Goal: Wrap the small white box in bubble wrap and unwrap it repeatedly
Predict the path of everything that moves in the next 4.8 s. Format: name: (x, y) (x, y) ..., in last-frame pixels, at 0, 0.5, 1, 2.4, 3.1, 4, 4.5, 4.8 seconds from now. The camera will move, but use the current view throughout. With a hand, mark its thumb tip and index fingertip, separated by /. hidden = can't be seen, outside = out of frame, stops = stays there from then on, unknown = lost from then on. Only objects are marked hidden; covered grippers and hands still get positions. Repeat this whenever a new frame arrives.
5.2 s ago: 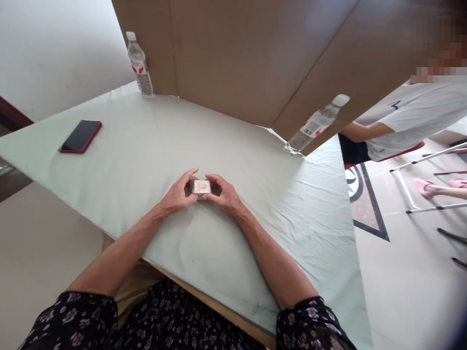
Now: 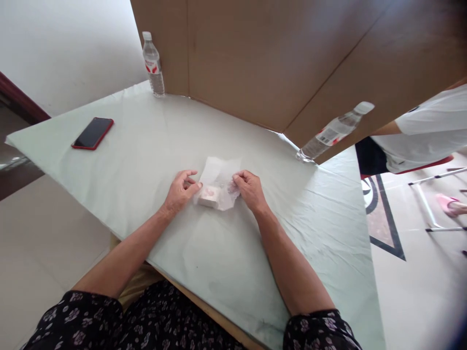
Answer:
small white box with red logo: (210, 196) (210, 188) (213, 184) (268, 196) (272, 198) (263, 190) (212, 189) (211, 190)
translucent bubble wrap sheet: (219, 184) (216, 176) (208, 172) (212, 189) stops
left hand: (201, 184)/(198, 173) (187, 178)/(189, 178) (181, 181)/(181, 172) (205, 214)/(206, 181) (202, 218)/(204, 182) stops
right hand: (234, 175)/(233, 180) (239, 169)/(238, 170) (220, 179)/(222, 168) (263, 199)/(267, 185) (211, 201)/(214, 182) (259, 196)/(264, 184) (214, 197)/(213, 178) (213, 196)/(212, 180)

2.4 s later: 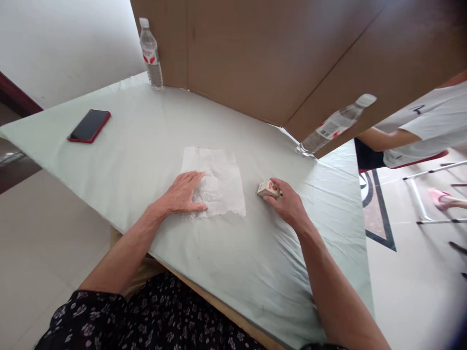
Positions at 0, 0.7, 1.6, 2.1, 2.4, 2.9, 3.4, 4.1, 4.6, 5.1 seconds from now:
small white box with red logo: (269, 190) (273, 192) (264, 183) (212, 183) (211, 183) (211, 183) (212, 184) (215, 181) (214, 194) (211, 194)
translucent bubble wrap sheet: (212, 183) (211, 181) (210, 183) (210, 183) (210, 183) (210, 183) (212, 180) (214, 172) (215, 182) (215, 179)
left hand: (205, 207)/(207, 174) (203, 211)/(205, 176) (202, 207)/(205, 173) (202, 210)/(204, 172) (202, 210)/(205, 173) (198, 212)/(204, 191) (200, 199)/(203, 200) (212, 178)/(206, 182) (212, 188)/(208, 193) (211, 188)/(207, 191)
right hand: (263, 193)/(268, 179) (212, 195)/(215, 176) (260, 190)/(265, 177) (215, 191)/(214, 172) (214, 190)/(213, 174) (216, 194)/(217, 171) (225, 189)/(223, 173) (221, 179)/(226, 180) (220, 191)/(226, 192) (217, 199)/(212, 198)

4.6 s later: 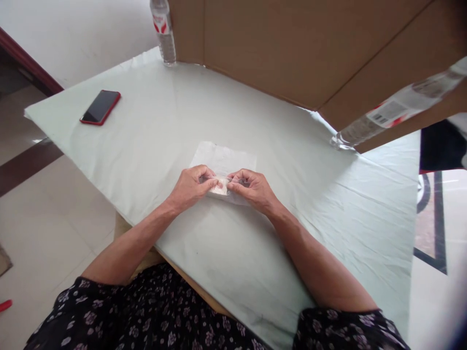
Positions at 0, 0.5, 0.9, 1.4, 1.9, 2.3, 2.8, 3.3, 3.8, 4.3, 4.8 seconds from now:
small white box with red logo: (220, 187) (216, 187) (211, 186) (211, 187) (209, 187) (214, 186) (222, 187) (224, 188) (225, 189) (225, 190) hidden
translucent bubble wrap sheet: (223, 173) (223, 170) (220, 170) (220, 169) (224, 169) (227, 168) (232, 175) (233, 176) (232, 175) (229, 173) (222, 170)
left hand: (218, 180)/(213, 185) (217, 180)/(213, 183) (191, 178)/(188, 171) (205, 183)/(200, 181) (208, 180)/(204, 176) (208, 176)/(210, 175) (215, 188)/(223, 188) (215, 188)/(222, 188) (216, 190)/(223, 191) (216, 191)/(223, 193) (213, 189)/(217, 178)
right hand: (227, 184)/(234, 186) (223, 192)/(217, 191) (216, 192)/(211, 185) (215, 191)/(212, 185) (214, 190)/(211, 185) (217, 195)/(213, 186) (251, 193)/(253, 186) (236, 184)/(252, 166) (235, 183)/(250, 159) (224, 175)/(241, 156) (221, 197)/(220, 165)

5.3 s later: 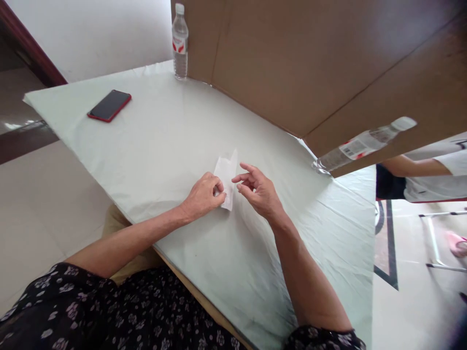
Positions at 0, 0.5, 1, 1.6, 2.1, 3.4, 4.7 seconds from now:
small white box with red logo: hidden hidden hidden (225, 200) (224, 195) (220, 191) (216, 194)
translucent bubble wrap sheet: (225, 180) (226, 179) (225, 178) (226, 201) (225, 195) (220, 189) (216, 194)
left hand: (222, 194)/(221, 193) (223, 191)/(231, 192) (222, 192)/(230, 190) (219, 195)/(221, 187) (216, 197)/(222, 186) (219, 195)/(220, 169) (220, 184)/(221, 187)
right hand: (238, 186)/(235, 164) (235, 175)/(238, 167) (224, 164)/(229, 168) (226, 202)/(219, 194) (228, 196)/(220, 186) unknown

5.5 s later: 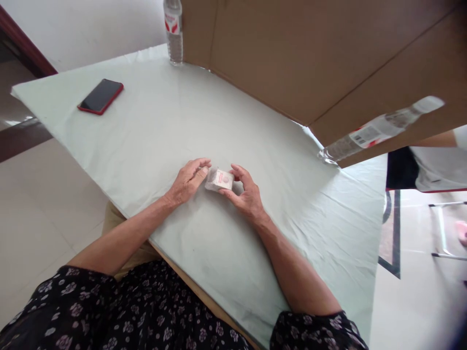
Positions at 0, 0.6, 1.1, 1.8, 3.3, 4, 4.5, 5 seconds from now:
small white box with red logo: (222, 181) (221, 180) (221, 180) (221, 181) (224, 189) (220, 193) (224, 190) (224, 190)
translucent bubble wrap sheet: (220, 181) (220, 180) (221, 181) (222, 183) (229, 176) (225, 176) (233, 179) (225, 182)
left hand: (208, 168)/(212, 162) (216, 187)/(217, 157) (216, 188)/(220, 158) (214, 187)/(219, 157) (220, 194)/(227, 162) (219, 196)/(229, 180) (213, 174)/(213, 167) (200, 171)/(200, 170)
right hand: (219, 190)/(228, 163) (221, 193)/(233, 160) (221, 191)/(227, 166) (233, 179)/(228, 177) (244, 135)/(242, 140) (227, 170)/(234, 178) (260, 162)/(262, 159) (225, 165)/(214, 163)

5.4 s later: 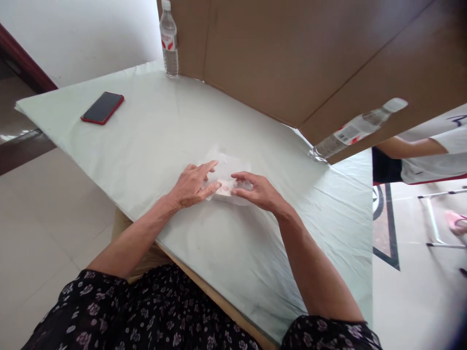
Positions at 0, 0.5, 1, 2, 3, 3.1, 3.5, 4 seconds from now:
small white box with red logo: (225, 189) (225, 189) (275, 191) (281, 194) (221, 184) stops
translucent bubble wrap sheet: (225, 178) (223, 190) (220, 186) (220, 186) (220, 186) (220, 186) (220, 186) (222, 182)
left hand: (216, 184)/(218, 167) (211, 191)/(206, 185) (207, 196)/(207, 179) (210, 207)/(215, 183) (209, 208)/(216, 171) (208, 208)/(216, 171) (207, 209)/(214, 184) (207, 196)/(208, 199)
right hand: (232, 189)/(230, 178) (232, 216)/(227, 209) (272, 193)/(281, 181) (229, 207)/(228, 183) (222, 194)/(219, 173) (224, 194)/(219, 176) (222, 194)/(218, 177) (228, 195)/(226, 170)

